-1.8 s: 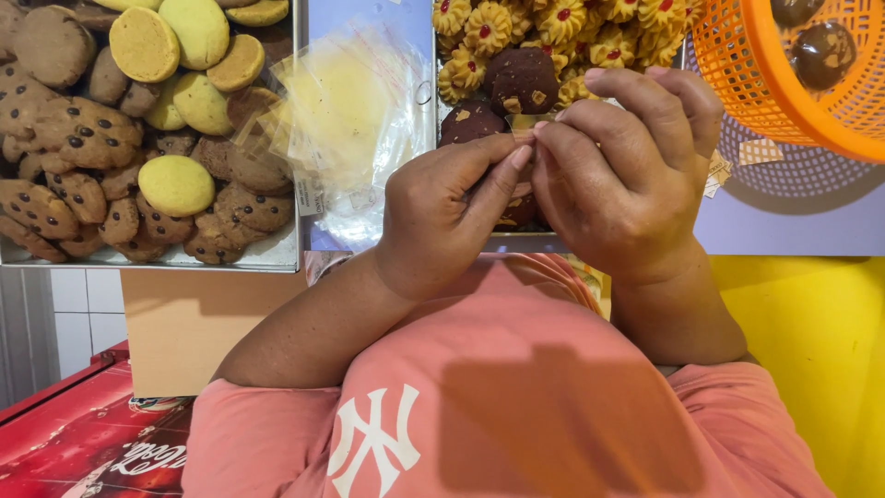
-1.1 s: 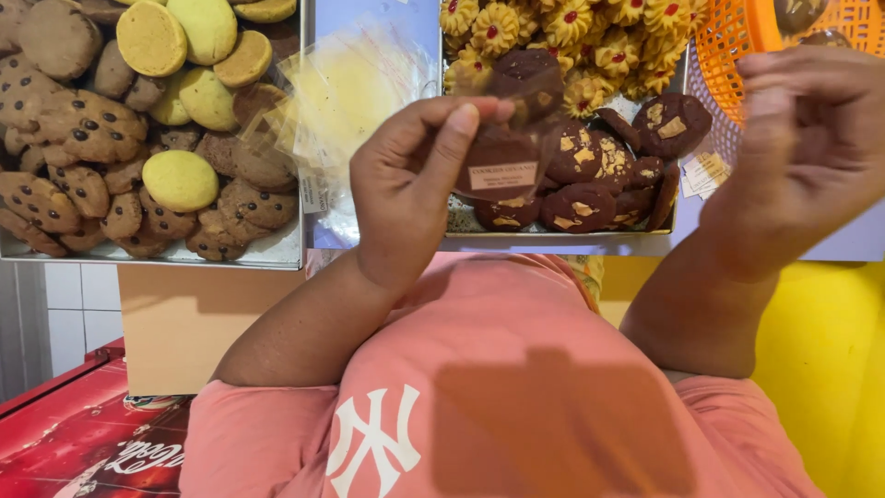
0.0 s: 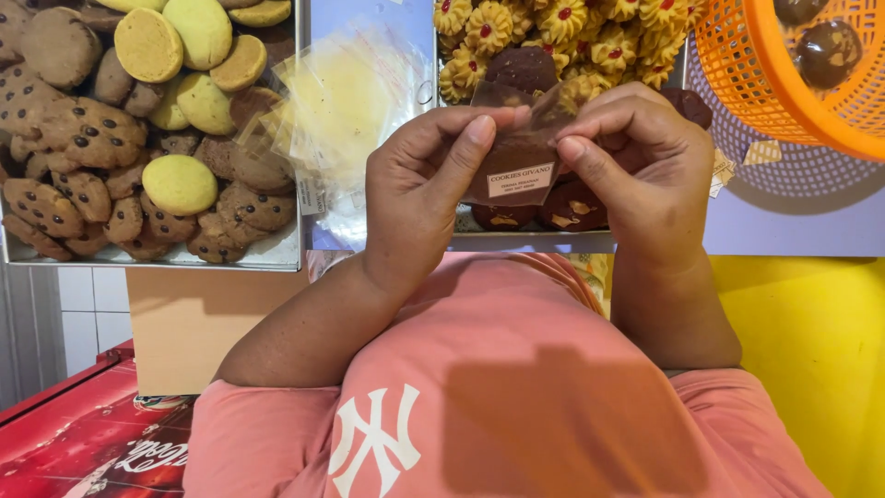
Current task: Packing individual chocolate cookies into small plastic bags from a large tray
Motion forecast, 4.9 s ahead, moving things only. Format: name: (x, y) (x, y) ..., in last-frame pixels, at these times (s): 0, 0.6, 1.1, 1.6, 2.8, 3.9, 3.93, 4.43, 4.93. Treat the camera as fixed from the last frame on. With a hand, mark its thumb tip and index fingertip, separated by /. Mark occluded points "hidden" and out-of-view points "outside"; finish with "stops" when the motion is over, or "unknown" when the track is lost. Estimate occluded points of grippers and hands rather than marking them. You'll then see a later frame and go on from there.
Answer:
bagged chocolate cookie with label: (519, 160) (523, 168) (536, 182) (543, 203) (546, 178) (531, 159) (530, 157) (503, 137) (517, 137)
left hand: (487, 126)/(513, 118) (497, 144)/(505, 127) (498, 161)/(512, 144) (487, 184)/(504, 173) (490, 180)/(512, 183) (511, 152)/(497, 92) (508, 150)/(489, 83) (478, 128)/(453, 64) (488, 130)/(464, 64)
right hand: (564, 140)/(573, 141) (574, 144)/(589, 137) (582, 152)/(582, 128) (593, 160)/(597, 151) (562, 160)/(556, 124) (603, 122)/(606, 117) (610, 117)/(611, 113) (656, 305)/(628, 302) (696, 311)/(670, 260)

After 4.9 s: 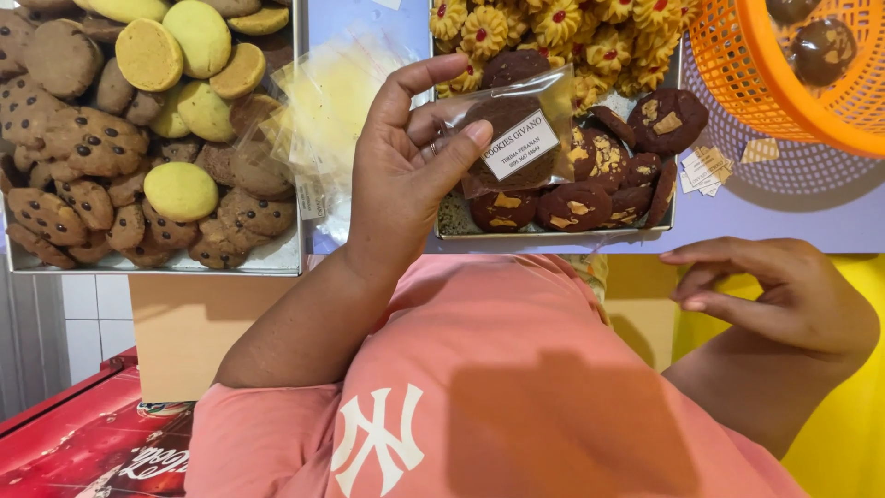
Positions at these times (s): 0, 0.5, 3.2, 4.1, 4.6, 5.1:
bagged chocolate cookie with label: (512, 138) (534, 187) hidden hidden hidden hidden
left hand: (483, 131)/(458, 68) (534, 161)/(519, 102) (398, 176)/(380, 123) (397, 136)/(376, 111) (385, 115)/(382, 102) (367, 119)/(358, 124)
right hand: (695, 308)/(668, 258) (578, 217)/(546, 197) (816, 54)/(777, 62) (627, 176)/(620, 167) (613, 185)/(606, 174) (597, 184)/(588, 176)

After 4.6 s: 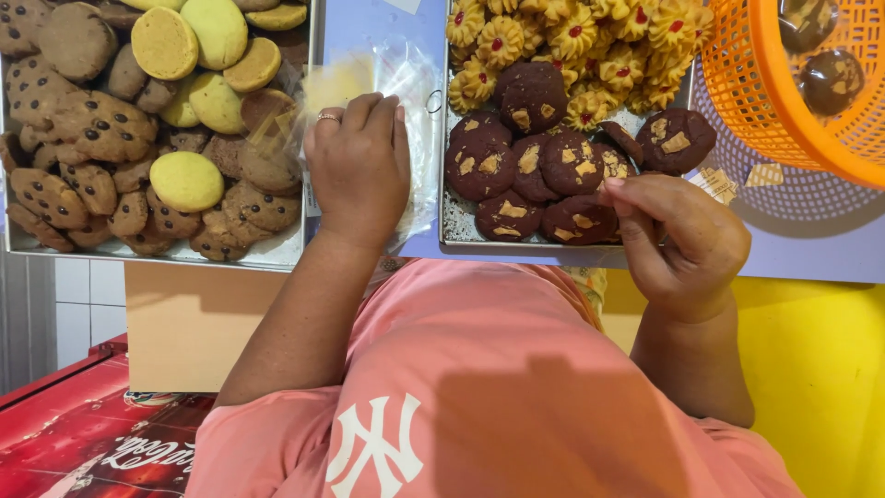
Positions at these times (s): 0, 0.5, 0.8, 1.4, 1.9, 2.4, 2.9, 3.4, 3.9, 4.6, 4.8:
small clear plastic bag: hidden (389, 94) (399, 69) (531, 153) (552, 142) (545, 173) (545, 174) (559, 167) (549, 149) (514, 104) (513, 103)
left hand: (399, 116)/(396, 103) (382, 118)/(373, 123) (368, 107)/(379, 85) (520, 177)/(492, 182) (515, 153)/(537, 109) (513, 125)/(575, 123) (525, 103)/(579, 110) (535, 133)/(579, 107) (529, 160)/(549, 144) (481, 131)/(481, 114) (481, 131)/(478, 112)
right hand: (625, 199)/(618, 188) (608, 197)/(600, 189) (582, 201)/(573, 190) (581, 196)/(585, 171) (559, 165)/(569, 160) (582, 225)/(516, 164) (528, 243)/(497, 190) (526, 213)/(511, 202) (550, 195)/(570, 190) (740, 120)/(770, 95) (765, 122)/(761, 112)

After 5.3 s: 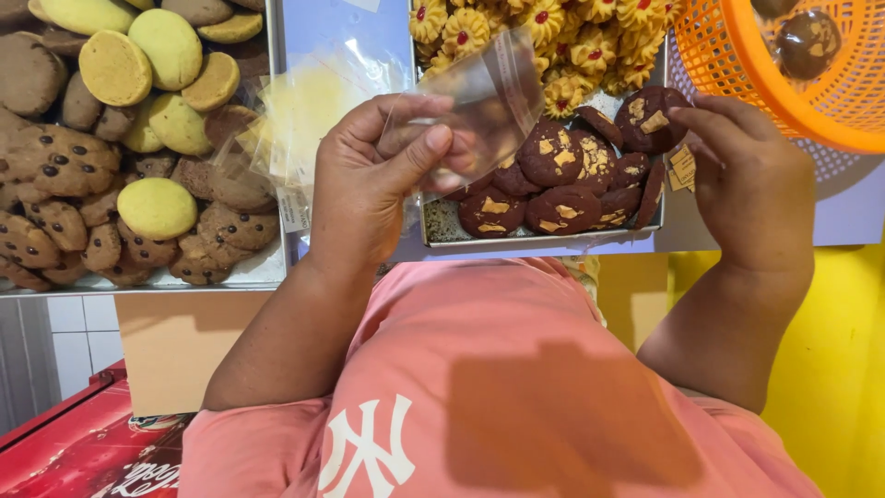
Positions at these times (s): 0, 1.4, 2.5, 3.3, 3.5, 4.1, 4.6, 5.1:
small clear plastic bag: (473, 111) (507, 153) (504, 155) (509, 157) (507, 154) (497, 152) (486, 156) (486, 144)
chocolate cookie with nut pieces: (653, 119) (617, 131) (569, 136) (530, 154) (516, 155) (475, 173) (466, 173) (463, 159)
left hand: (446, 136)/(443, 112) (479, 181)/(475, 143) (491, 177)/(493, 130) (496, 165)/(512, 140) (491, 156)/(509, 135) (485, 151)/(511, 106) (476, 151)/(502, 107) (464, 142)/(490, 95)
right hand: (701, 143)/(677, 112) (649, 144)/(658, 116) (604, 136)/(638, 90) (562, 134)/(590, 113) (576, 137)/(559, 109) (590, 161)/(534, 131) (694, 118)/(648, 89) (699, 189)/(693, 147)

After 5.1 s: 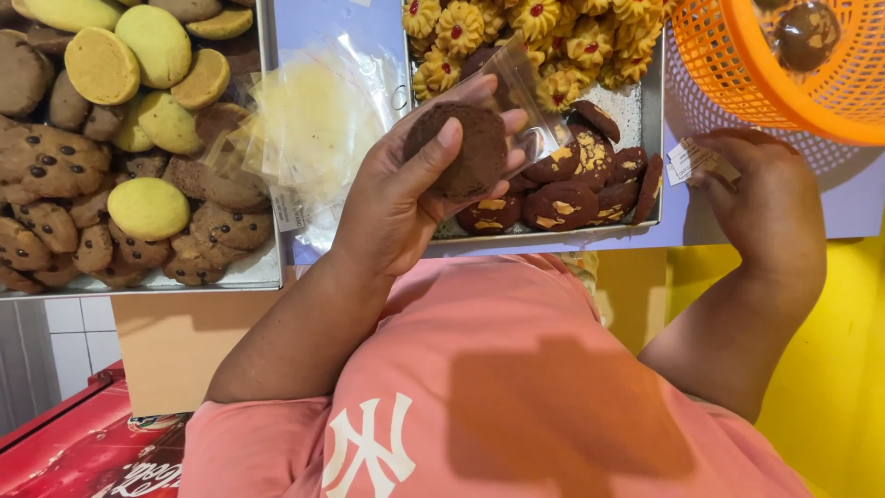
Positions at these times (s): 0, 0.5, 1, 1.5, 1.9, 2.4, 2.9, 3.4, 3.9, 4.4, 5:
small clear plastic bag: (481, 136) (480, 135) (488, 147) (490, 169) (488, 176) (496, 179) (497, 181) (488, 176) (489, 185) (486, 194) (497, 192)
chocolate cookie with nut pieces: (456, 149) (457, 149) (467, 160) (471, 177) (468, 181) (471, 186) (473, 188) (467, 183) (475, 189) (472, 195) (482, 192)
white printed paper label: (702, 156) (694, 148) (699, 127) (556, 141) (576, 152) (544, 181) (519, 199) (514, 186) (504, 191) (484, 204) (479, 202)
left hand: (458, 133)/(485, 86) (460, 129)/(486, 86) (462, 131)/(497, 95) (460, 141)/(505, 121) (448, 134)/(510, 125) (457, 140)/(514, 143) (461, 143)/(514, 125) (459, 140)/(507, 113) (469, 148)/(516, 119) (474, 152)/(521, 124) (467, 136)/(526, 130)
right hand: (699, 180)/(692, 137) (702, 166)/(703, 143) (721, 126)/(744, 135) (577, 135)/(612, 90) (601, 165)/(607, 175) (586, 193)/(573, 190) (580, 141)/(568, 144) (558, 171)/(556, 162) (533, 183)/(544, 172) (510, 181)/(520, 171) (583, 253)/(499, 199)

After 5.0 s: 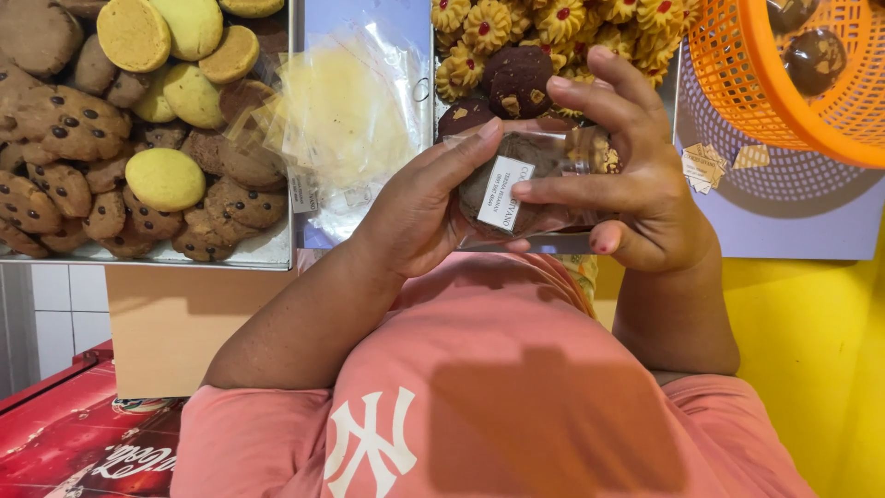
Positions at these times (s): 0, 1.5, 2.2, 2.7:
small clear plastic bag: (523, 184) (551, 165) (550, 185) (564, 200)
chocolate cookie with nut pieces: (506, 184) (539, 182) (545, 189) hidden
white printed paper label: (505, 192) (529, 201) (525, 211) hidden
left hand: (498, 126)/(552, 127) (534, 169)/(548, 141) (537, 172)/(555, 160) (556, 204)/(576, 178)
right hand: (608, 245)/(523, 191) (600, 160)/(660, 68) (551, 210)/(594, 90) (561, 219)/(559, 153)

